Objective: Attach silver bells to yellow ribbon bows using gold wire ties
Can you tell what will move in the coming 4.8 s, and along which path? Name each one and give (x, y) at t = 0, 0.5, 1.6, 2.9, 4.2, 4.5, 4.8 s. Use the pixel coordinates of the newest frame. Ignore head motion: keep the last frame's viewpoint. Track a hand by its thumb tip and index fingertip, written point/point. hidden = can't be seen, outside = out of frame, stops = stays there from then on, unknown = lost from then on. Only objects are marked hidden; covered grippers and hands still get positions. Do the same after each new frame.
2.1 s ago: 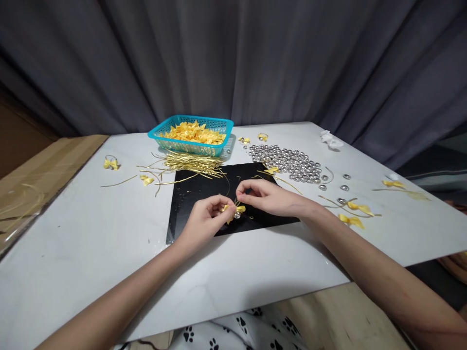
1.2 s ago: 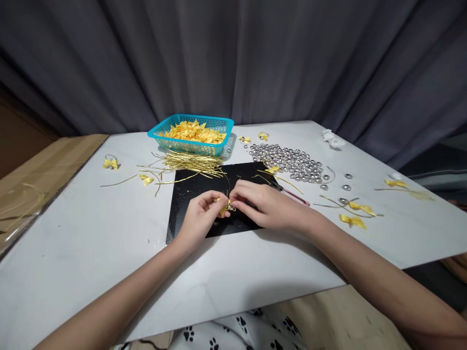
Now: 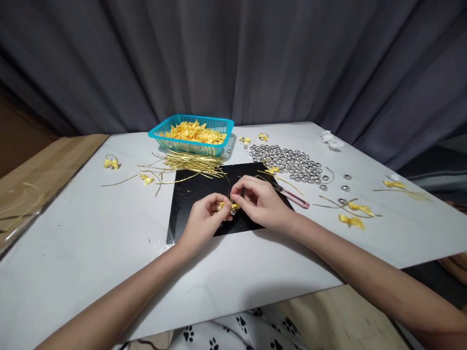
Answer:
right hand: (234, 196)/(235, 200) (233, 198)/(237, 201) (235, 192)/(236, 197) (226, 202)/(229, 202) (233, 186)/(237, 191) (224, 198)/(228, 199) (229, 191)/(233, 195)

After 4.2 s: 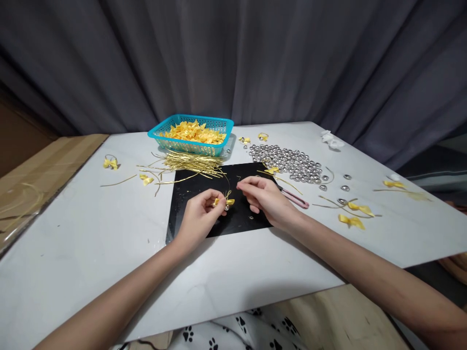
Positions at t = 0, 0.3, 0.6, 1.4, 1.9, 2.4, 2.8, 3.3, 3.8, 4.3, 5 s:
yellow ribbon bow with silver bell and gold wire tie: (226, 202) (226, 204) (227, 202) (230, 207) (234, 212) (229, 204) (227, 205) (225, 205) (225, 203) (226, 200) (225, 199)
left hand: (228, 199)/(225, 204) (229, 202)/(227, 205) (228, 200)/(225, 204) (232, 203)/(230, 207) (235, 207)/(233, 212) (230, 198)/(227, 203) (232, 197)/(229, 202) (232, 197)/(229, 201) (228, 194)/(226, 200) stops
right hand: (232, 186)/(236, 191) (223, 198)/(228, 199) (228, 191)/(232, 195) (235, 194)/(233, 198) (234, 197)/(237, 200) (236, 194)/(237, 200) (234, 204)/(231, 208) (232, 206)/(228, 209) (232, 202)/(229, 205) stops

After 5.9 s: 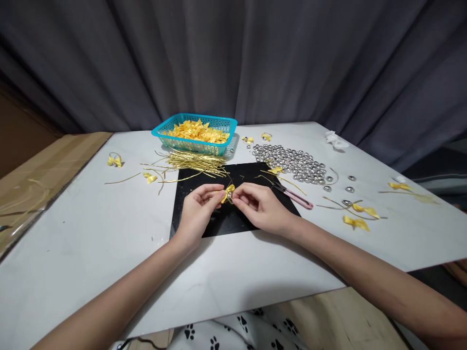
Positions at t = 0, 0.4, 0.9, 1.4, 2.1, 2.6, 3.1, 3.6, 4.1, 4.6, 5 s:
yellow ribbon bow with silver bell and gold wire tie: (228, 193) (233, 198) (236, 198) (237, 201) (235, 205) (235, 205) (233, 205) (231, 202) (227, 198) (235, 210) (234, 209)
left hand: (229, 191)/(225, 188) (234, 195)/(231, 192) (238, 200)/(235, 194) (234, 199)/(237, 196) (238, 202)/(236, 200) (237, 201)/(234, 199) (237, 199)/(232, 198) (232, 197)/(215, 195) (226, 194)/(208, 195) (235, 208)/(221, 205) (232, 209)/(219, 207)
right hand: (234, 200)/(236, 205) (235, 187)/(236, 190) (238, 186)/(239, 190) (240, 186)/(242, 190) (233, 195)/(236, 199) (231, 194)/(234, 199) (238, 199)/(235, 202) (237, 194)/(238, 199) (235, 200)/(233, 200) (236, 199)/(236, 204) (238, 198)/(238, 203)

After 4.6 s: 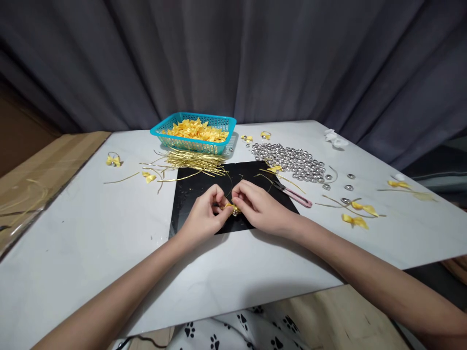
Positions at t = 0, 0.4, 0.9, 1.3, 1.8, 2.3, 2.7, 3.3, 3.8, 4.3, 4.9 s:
yellow ribbon bow with silver bell and gold wire tie: (233, 209) (233, 207) (235, 205) (233, 204) (230, 201) (229, 200) (228, 199) (232, 205) (235, 211) (233, 208) (230, 206)
left hand: (234, 207)/(220, 204) (231, 207)/(218, 206) (235, 205)/(230, 194) (236, 202)/(234, 199) (233, 199)/(228, 195) (230, 196)/(230, 197) (229, 195)/(229, 197) (234, 201)/(233, 205) (234, 209)/(234, 212) (233, 205)/(232, 210) (234, 202)/(232, 207)
right hand: (235, 198)/(235, 203) (237, 197)/(237, 202) (233, 190)/(236, 196) (230, 196)/(233, 200) (225, 200)/(230, 202) (223, 203)/(227, 204) (232, 196)/(231, 198) (236, 197)/(236, 201) (235, 195)/(235, 200) (234, 195)/(237, 201) (228, 202)/(231, 204)

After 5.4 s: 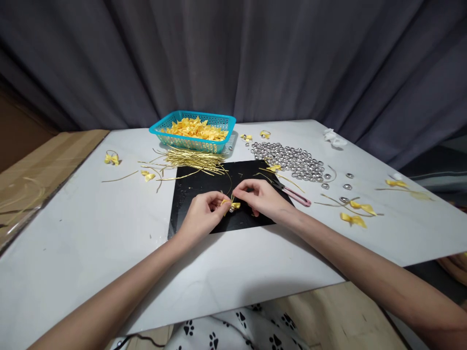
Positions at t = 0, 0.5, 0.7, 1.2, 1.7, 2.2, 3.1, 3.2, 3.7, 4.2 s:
yellow ribbon bow with silver bell and gold wire tie: (233, 205) (233, 206) (231, 203) (227, 199) (225, 197) (230, 203) (232, 211) stops
left hand: (233, 202)/(232, 207) (234, 203)/(233, 208) (232, 199)/(230, 203) (229, 195)/(229, 198) (227, 193)/(228, 197) (230, 198)/(230, 204) (234, 207)/(232, 214) stops
right hand: (232, 192)/(234, 197) (234, 192)/(236, 199) (235, 193)/(237, 199) (234, 200)/(231, 203) (232, 203)/(231, 206) (236, 194)/(234, 195) (235, 195)/(237, 201) (233, 194)/(237, 201) (228, 197)/(232, 201) (232, 190)/(235, 200)

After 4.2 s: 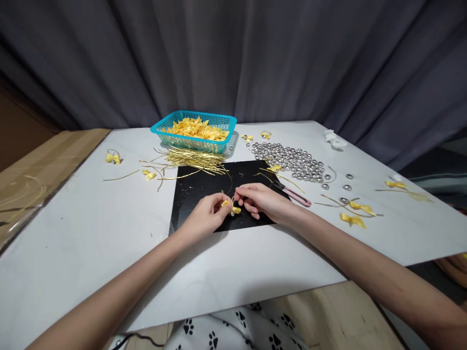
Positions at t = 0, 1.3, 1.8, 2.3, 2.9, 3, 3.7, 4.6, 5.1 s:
yellow ribbon bow with silver bell and gold wire tie: (233, 208) (232, 205) (229, 202) (227, 198) (228, 200) (229, 199) (227, 198) (228, 195) (233, 198)
left hand: (235, 204)/(233, 210) (234, 200)/(233, 207) (231, 196)/(232, 203) (231, 193)/(230, 199) (233, 195)/(233, 201) (234, 194)/(233, 200) (234, 195)/(233, 199) (232, 194)/(232, 195) (236, 194)/(237, 198)
right hand: (233, 190)/(236, 199) (228, 201)/(232, 202) (235, 197)/(235, 202) (233, 199)/(231, 204) (228, 198)/(233, 203) (227, 199)/(233, 203) (229, 198)/(233, 203) (229, 192)/(233, 194) (230, 190)/(231, 194)

